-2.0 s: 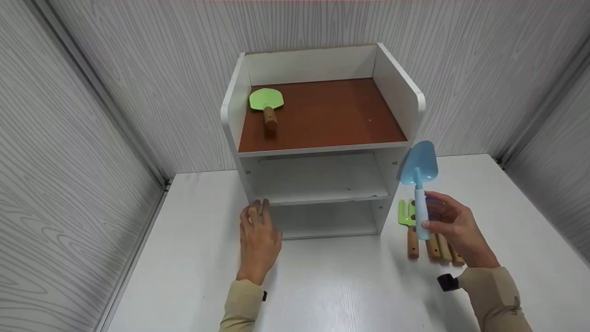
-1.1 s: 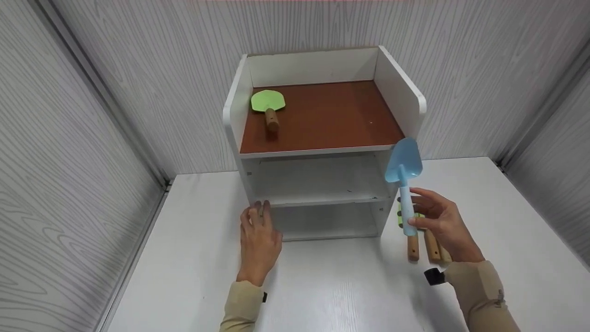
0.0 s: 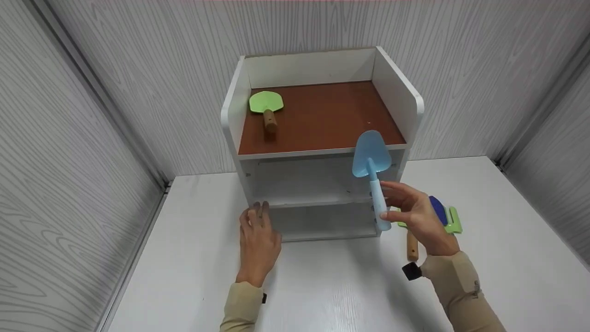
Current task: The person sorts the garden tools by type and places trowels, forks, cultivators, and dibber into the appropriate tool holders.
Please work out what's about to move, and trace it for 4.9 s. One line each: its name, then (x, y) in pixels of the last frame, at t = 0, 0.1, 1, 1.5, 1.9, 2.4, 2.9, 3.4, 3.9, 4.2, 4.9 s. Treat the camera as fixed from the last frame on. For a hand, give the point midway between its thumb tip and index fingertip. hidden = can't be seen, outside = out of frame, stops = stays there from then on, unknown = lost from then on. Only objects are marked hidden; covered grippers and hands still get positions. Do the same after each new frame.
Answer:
light blue trowel: (373, 177) (371, 177) (349, 176) (337, 177) (329, 168) (327, 154) (323, 140) (321, 126) (320, 109) (319, 107) (311, 103)
right hand: (375, 195) (372, 195) (354, 195) (343, 195) (336, 187) (334, 175) (333, 156) (331, 135) (327, 117) (322, 112) (309, 106)

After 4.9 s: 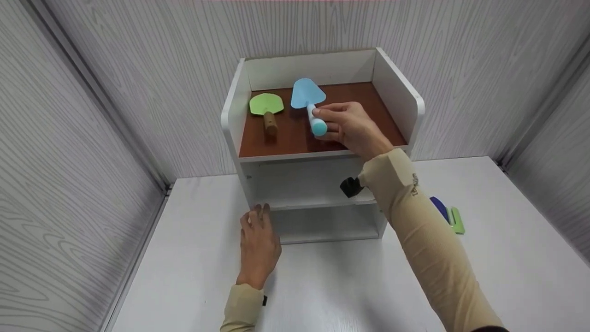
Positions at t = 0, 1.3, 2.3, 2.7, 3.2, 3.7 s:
right hand: (309, 108) (304, 105) (313, 103) (323, 105) (333, 111) (341, 119)

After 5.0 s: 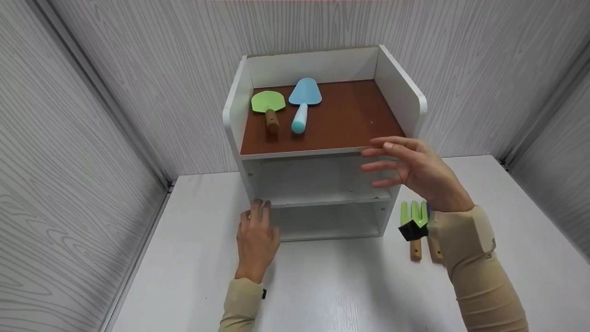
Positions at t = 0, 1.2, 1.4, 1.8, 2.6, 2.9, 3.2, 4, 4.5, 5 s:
right hand: (370, 142) (395, 167) (398, 169) (404, 176) (422, 186) (429, 189) (432, 193) (442, 207) (447, 213) (451, 217)

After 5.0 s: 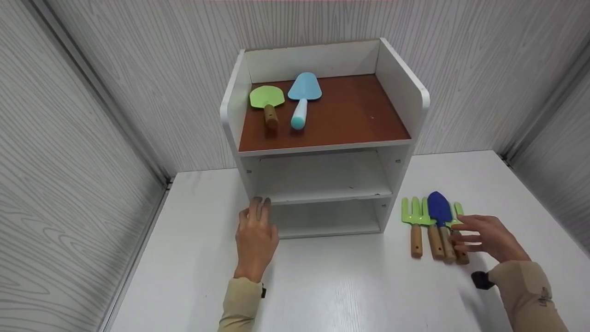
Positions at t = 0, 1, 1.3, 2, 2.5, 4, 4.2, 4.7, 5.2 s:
dark blue trowel with wooden handle: (442, 226) (442, 226) (442, 226) (441, 227) (441, 226) (440, 214) (440, 213) (438, 213) (434, 209)
right hand: (452, 213) (446, 221) (443, 223) (441, 227) (441, 228) (439, 220) stops

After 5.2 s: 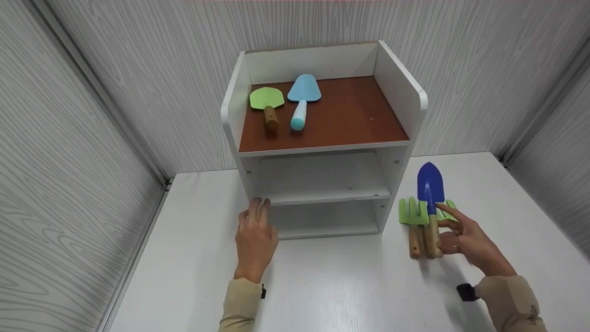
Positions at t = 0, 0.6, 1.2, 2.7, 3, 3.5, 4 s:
dark blue trowel with wooden handle: (432, 209) (429, 208) (426, 205) (419, 195) (418, 194) (413, 192) (399, 187)
right hand: (434, 218) (430, 219) (425, 216) (416, 207) (415, 206) (410, 204) (399, 201)

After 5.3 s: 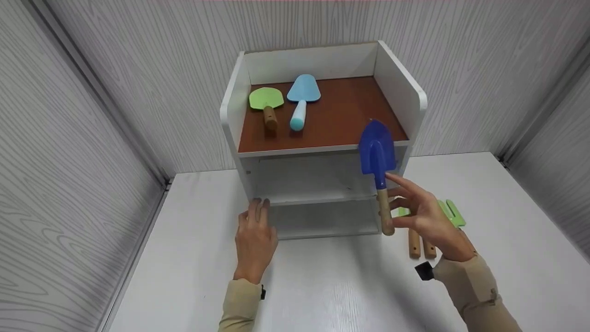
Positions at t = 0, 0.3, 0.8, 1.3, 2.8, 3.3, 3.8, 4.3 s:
dark blue trowel with wooden handle: (380, 178) (378, 175) (374, 158) (371, 149) (355, 110) (358, 99) stops
right hand: (382, 194) (379, 191) (376, 175) (374, 163) (357, 110) (352, 99) (355, 103) (371, 113)

